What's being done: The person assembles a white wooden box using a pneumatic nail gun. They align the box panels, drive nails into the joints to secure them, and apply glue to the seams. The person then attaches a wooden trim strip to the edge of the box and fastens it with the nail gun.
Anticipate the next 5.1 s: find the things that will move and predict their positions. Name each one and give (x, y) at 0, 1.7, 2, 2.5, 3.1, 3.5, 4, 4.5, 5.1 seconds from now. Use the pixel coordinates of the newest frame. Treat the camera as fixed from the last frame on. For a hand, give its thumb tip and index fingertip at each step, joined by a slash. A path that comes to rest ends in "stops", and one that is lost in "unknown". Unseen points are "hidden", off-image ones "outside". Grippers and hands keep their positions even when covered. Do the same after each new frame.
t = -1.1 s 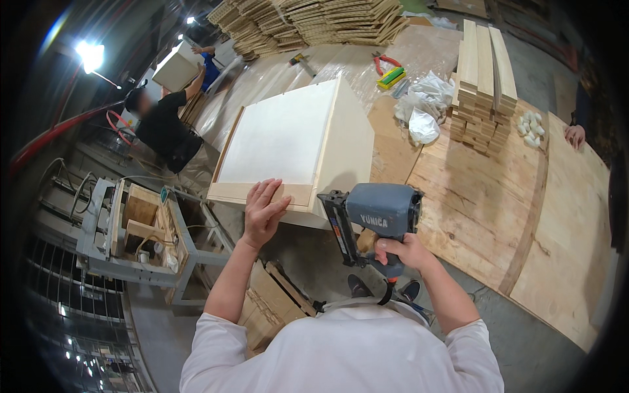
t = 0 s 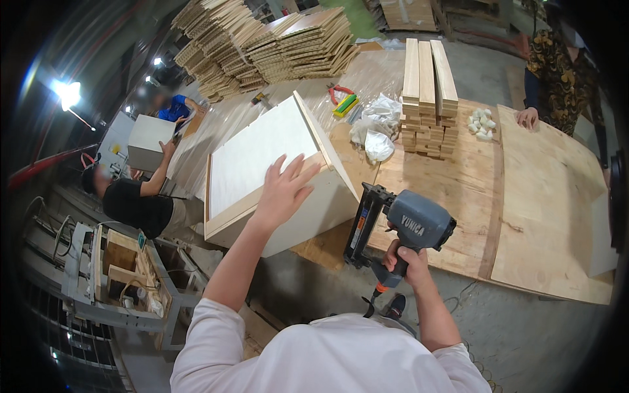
white wooden drawer box: (280, 177) (279, 172) (280, 170) (278, 172) (275, 173) (273, 171) (275, 174) (266, 192) (262, 184)
blue-gray pneumatic nail gun: (401, 231) (341, 204) (331, 216) (313, 226) (295, 248) (293, 247) (306, 263) (323, 273) (360, 279)
left hand: (310, 190)/(312, 164) (284, 186)/(286, 170) (266, 194)/(263, 178) (259, 209)/(257, 195) (239, 211)/(243, 201) (241, 211)/(245, 201) (245, 205)/(234, 191) (282, 225)/(268, 215) (259, 213)/(257, 209)
right hand: (399, 248)/(392, 245) (328, 218)/(328, 224) (323, 230)/(321, 237) (303, 242)/(304, 246) (288, 266)/(290, 270) (285, 265)/(288, 266) (288, 284)/(292, 275) (298, 286)/(301, 277) (327, 291)/(332, 288)

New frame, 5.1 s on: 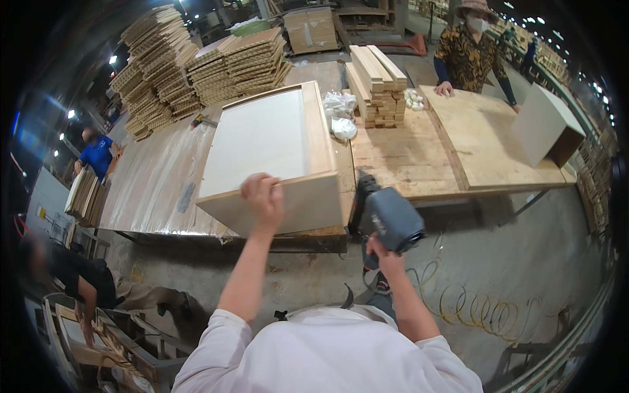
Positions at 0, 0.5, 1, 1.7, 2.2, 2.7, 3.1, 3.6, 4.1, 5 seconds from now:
white wooden drawer box: (273, 157) (261, 156) (250, 174) (306, 157) (487, 126) (501, 127) stops
blue-gray pneumatic nail gun: (386, 220) (403, 163) (396, 165) stops
left hand: (279, 185)/(276, 181) (235, 190)/(214, 200) (221, 235)/(205, 232) (245, 245)/(238, 231) (447, 127)/(438, 107) (484, 107)/(465, 99) (380, 170)/(381, 180) (347, 224)/(354, 236) (335, 245)/(341, 254) (398, 221)/(395, 226)
right hand: (371, 237)/(373, 233) (398, 174)/(402, 148) (362, 169)/(363, 156) (378, 190)/(363, 187) (521, 180)/(497, 179) (525, 160)/(514, 161) (484, 173)/(481, 173) (404, 177)/(405, 164) (393, 184)/(389, 162) (391, 189)/(385, 169)

